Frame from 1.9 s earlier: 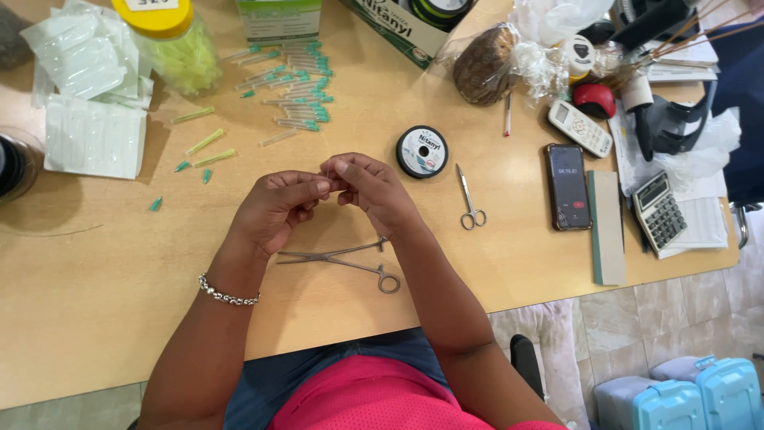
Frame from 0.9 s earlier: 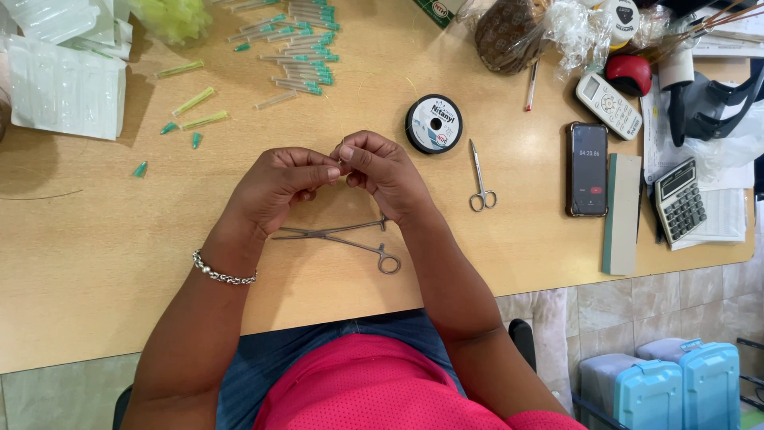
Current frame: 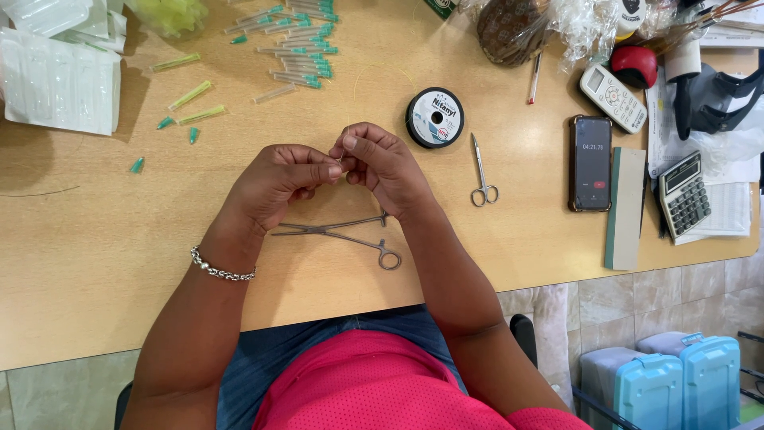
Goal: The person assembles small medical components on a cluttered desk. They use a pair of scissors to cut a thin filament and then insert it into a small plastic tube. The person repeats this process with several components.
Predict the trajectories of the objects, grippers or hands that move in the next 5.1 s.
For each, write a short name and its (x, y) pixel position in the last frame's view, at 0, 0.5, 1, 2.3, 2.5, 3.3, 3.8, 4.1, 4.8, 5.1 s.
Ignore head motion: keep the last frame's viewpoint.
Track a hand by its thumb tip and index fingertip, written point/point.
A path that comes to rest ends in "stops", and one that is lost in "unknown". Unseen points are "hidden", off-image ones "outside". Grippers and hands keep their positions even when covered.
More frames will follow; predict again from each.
small steel scissors: (481, 174) (481, 174) (481, 174) (481, 174) (481, 174) (475, 153) (475, 177) (460, 187) (354, 208) (382, 206)
left hand: (340, 174)/(339, 169) (338, 175)/(337, 170) (337, 173)/(336, 169) (337, 171)/(335, 166) (338, 173)/(336, 168) (339, 159)/(335, 158) (347, 161)/(345, 162) (341, 155)/(340, 158) (342, 162)/(343, 164) (333, 155)/(332, 160)
right hand: (346, 139)/(342, 141) (342, 143)/(344, 147) (345, 138)/(344, 142) (340, 142)/(340, 146) (342, 140)/(341, 141) (466, 179)/(472, 167) (484, 200)/(491, 187) (439, 211)/(449, 203) (329, 234)/(346, 229) (352, 225)/(370, 218)

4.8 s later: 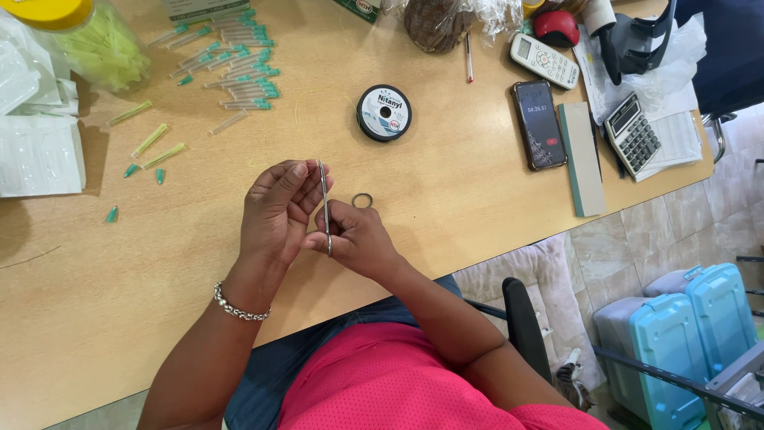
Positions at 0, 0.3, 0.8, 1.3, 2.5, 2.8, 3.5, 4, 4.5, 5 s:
small steel scissors: (326, 209) (351, 201) (428, 168) hidden (427, 165) stops
long steel forceps: (362, 201) (362, 201) (362, 201) (362, 201) (362, 201) (362, 201) (362, 201) (362, 201) (362, 201) (327, 234)
thin filament with needle tip: (302, 162) (293, 159) (290, 157) (295, 158) (313, 164) (314, 164) (297, 163) (291, 154) (284, 151) (267, 143)
left hand: (302, 166)/(303, 168) (292, 163)/(293, 168) (288, 160)/(287, 162) (299, 165)/(300, 162) (315, 178)/(318, 173) (315, 177)/(317, 173) (296, 170)/(299, 165) (292, 163)/(296, 158) (287, 161)/(290, 154) (270, 148)/(272, 142)
right hand: (305, 237)/(322, 229) (326, 224)/(342, 214) (436, 202)/(445, 163) (361, 153)/(359, 148) (306, 152)/(311, 154) (306, 149)/(312, 151) (380, 188)/(361, 180) (419, 264)/(403, 273) (462, 366)/(461, 372) (381, 240)/(360, 207)

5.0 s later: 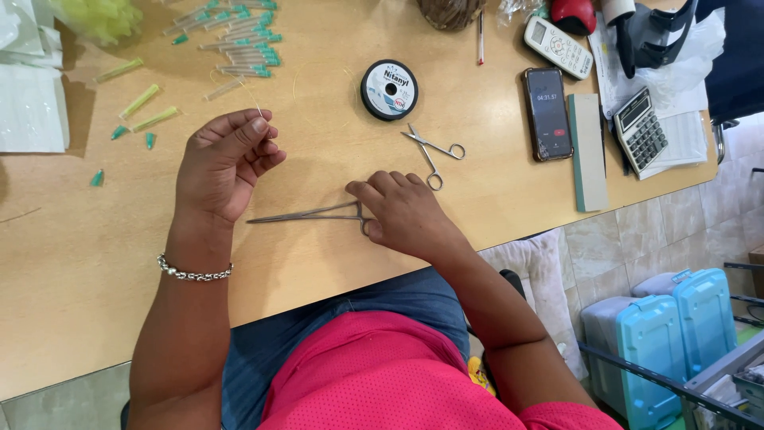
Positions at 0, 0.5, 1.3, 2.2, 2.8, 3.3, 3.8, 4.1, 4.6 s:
long steel forceps: (320, 214) (347, 196) (296, 140) (296, 142) (295, 141) (292, 138) (299, 137) (292, 151) (298, 147)
thin filament with needle tip: (260, 113) (261, 111) (269, 111) (266, 114) (266, 115) (264, 111) (254, 105) (230, 99) (274, 119)
left hand: (263, 119)/(266, 113) (261, 115)/(260, 108) (265, 117)/(268, 112) (260, 120)/(264, 115) (260, 122)/(264, 114) (258, 119)/(261, 113) (247, 112)/(253, 107) (234, 108)/(237, 103) (272, 120)/(276, 121)
right hand: (375, 224)/(355, 188) (374, 234)/(375, 200) (371, 165)/(303, 201) (369, 164)/(320, 203) (356, 172)/(319, 201) (334, 181)/(330, 202) (366, 168)/(304, 204) (368, 173)/(304, 216) (377, 157)/(313, 210)

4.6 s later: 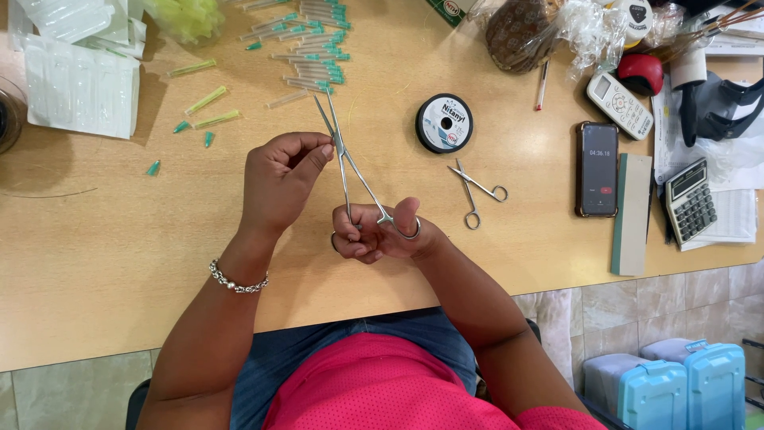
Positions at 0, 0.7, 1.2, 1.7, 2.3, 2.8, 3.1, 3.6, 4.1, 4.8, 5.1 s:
long steel forceps: (349, 171) (347, 171) (343, 168) (354, 170) (361, 183) stops
thin filament with needle tip: (333, 143) (328, 141) (324, 141) (318, 136) (324, 154) (328, 161) stops
left hand: (330, 144)/(334, 145) (324, 144)/(327, 143) (321, 142)/(323, 140) (316, 142)/(317, 135) (322, 160)/(324, 153) (325, 168)/(326, 158) (324, 169)/(327, 159) (324, 172)/(327, 161) stops
right hand: (427, 198)/(352, 236) (417, 197)/(364, 234) (402, 201)/(368, 231) (392, 218)/(362, 230) (382, 247)/(398, 229) (377, 247)/(392, 232) (378, 252)/(396, 235) (376, 247)/(397, 232) (378, 251)/(398, 234) (378, 253)/(398, 235) (374, 247)/(397, 233)

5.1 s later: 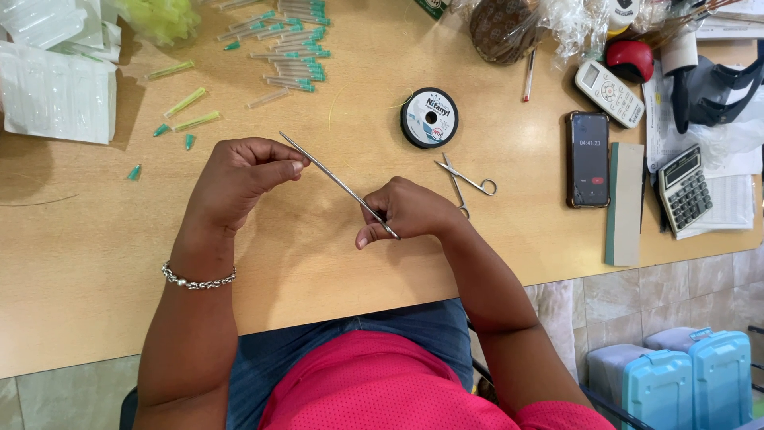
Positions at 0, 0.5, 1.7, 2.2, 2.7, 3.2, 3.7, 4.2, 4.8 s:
long steel forceps: (339, 184) (367, 212) (339, 234) stops
thin filament with needle tip: (304, 164) (291, 158) (306, 159) (319, 167) (321, 170) (320, 165) (318, 159) (293, 151) (287, 149)
left hand: (304, 171)/(306, 158) (285, 162)/(289, 149) (300, 161)/(302, 155) (315, 174)/(315, 164) (315, 178)/(319, 173) (308, 171)/(318, 162) (310, 168)/(318, 154) (282, 142)/(285, 121) (278, 138)/(282, 114)
right hand: (356, 243)/(380, 228) (385, 283)/(398, 234) (324, 193)/(309, 187) (322, 147)/(324, 150) (330, 142)/(327, 156) (324, 144)/(316, 146) (328, 154)/(322, 154) (307, 171)/(311, 165) (312, 172)/(305, 171)

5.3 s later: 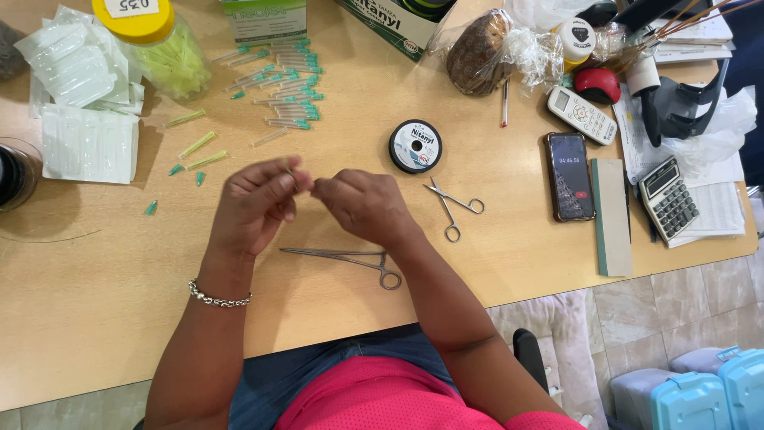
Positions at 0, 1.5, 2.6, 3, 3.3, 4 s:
thin filament with needle tip: (294, 174) (307, 173) (314, 174) (322, 184) (322, 185) (312, 170)
left hand: (293, 183)/(298, 162) (304, 178)/(305, 161) (308, 182)/(314, 183) (316, 189)/(321, 192) (316, 190)/(322, 192) (311, 172)/(316, 171)
right hand: (319, 190)/(315, 188) (318, 191)/(316, 189) (340, 166)/(340, 168) (331, 170)/(329, 168) (328, 171)/(326, 167) (324, 176)/(320, 180)

